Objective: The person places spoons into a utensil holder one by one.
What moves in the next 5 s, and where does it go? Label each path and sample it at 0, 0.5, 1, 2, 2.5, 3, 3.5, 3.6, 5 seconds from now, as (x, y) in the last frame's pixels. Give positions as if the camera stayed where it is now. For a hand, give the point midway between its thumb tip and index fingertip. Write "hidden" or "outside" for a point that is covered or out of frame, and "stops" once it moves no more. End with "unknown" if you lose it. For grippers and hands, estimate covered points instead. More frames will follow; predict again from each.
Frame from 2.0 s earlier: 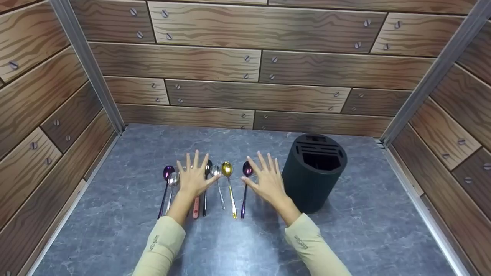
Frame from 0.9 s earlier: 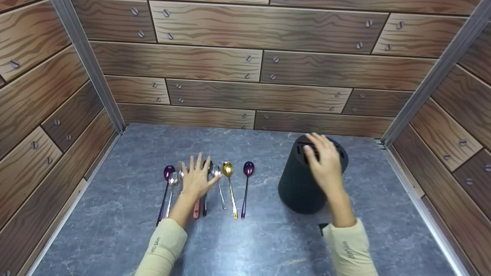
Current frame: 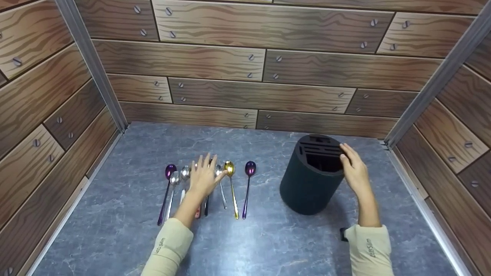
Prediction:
left hand: (230, 166) (240, 173) (250, 178) (253, 190) (252, 190) (254, 194) stops

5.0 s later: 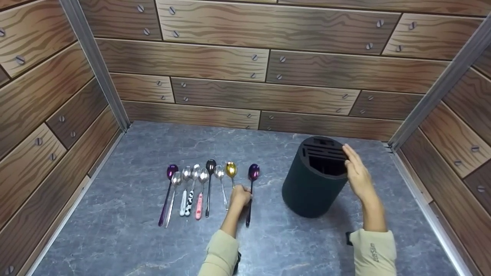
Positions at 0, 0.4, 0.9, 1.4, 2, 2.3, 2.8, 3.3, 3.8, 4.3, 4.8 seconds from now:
long purple metallic spoon: (252, 192) (254, 189) (258, 182) (260, 177) (265, 167) (268, 163) (274, 153) (283, 140) (293, 132) (305, 138) (313, 143)
left hand: (258, 195) (259, 192) (265, 186) (267, 182) (271, 174) (274, 170) (279, 160) (289, 148) (299, 140) (312, 144) (320, 150)

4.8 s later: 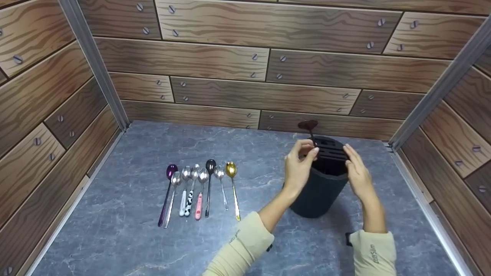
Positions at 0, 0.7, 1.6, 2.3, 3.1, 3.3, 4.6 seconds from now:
long purple metallic spoon: (314, 143) (317, 143) (325, 159) (325, 174) stops
left hand: (321, 150) (324, 150) (331, 164) (311, 160) (274, 164) (266, 168) unknown

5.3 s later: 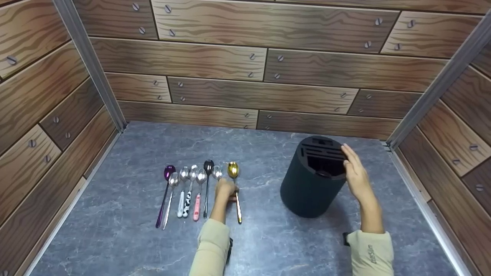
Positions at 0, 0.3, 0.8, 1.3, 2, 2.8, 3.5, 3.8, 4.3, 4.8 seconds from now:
long gold spoon: (236, 191) (236, 189) (239, 186) (241, 183) (244, 173) (253, 162) (260, 155) (265, 150) (274, 143) (286, 139)
left hand: (243, 190) (242, 188) (246, 187) (249, 183) (252, 173) (260, 163) (268, 156) (272, 152) (282, 146) (292, 142)

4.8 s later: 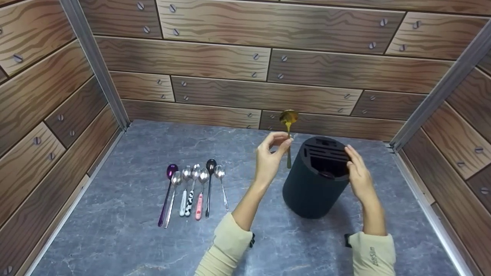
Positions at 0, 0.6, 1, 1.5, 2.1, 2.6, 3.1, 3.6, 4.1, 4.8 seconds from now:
long gold spoon: (289, 139) (301, 138) (312, 142) (324, 153) (337, 166) (347, 175) stops
left hand: (296, 142) (306, 142) (317, 146) (329, 158) (329, 163) (311, 160) (297, 163) (281, 170) (265, 175) (243, 184)

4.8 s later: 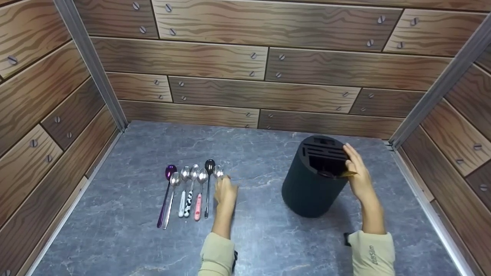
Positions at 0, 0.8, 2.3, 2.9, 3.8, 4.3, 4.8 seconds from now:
small silver spoon: (221, 182) (221, 182) (230, 184) (234, 176) (246, 162) (254, 158) (266, 151)
left hand: (242, 184) (226, 185) (237, 189) (243, 180) (253, 168) (262, 164) (274, 157)

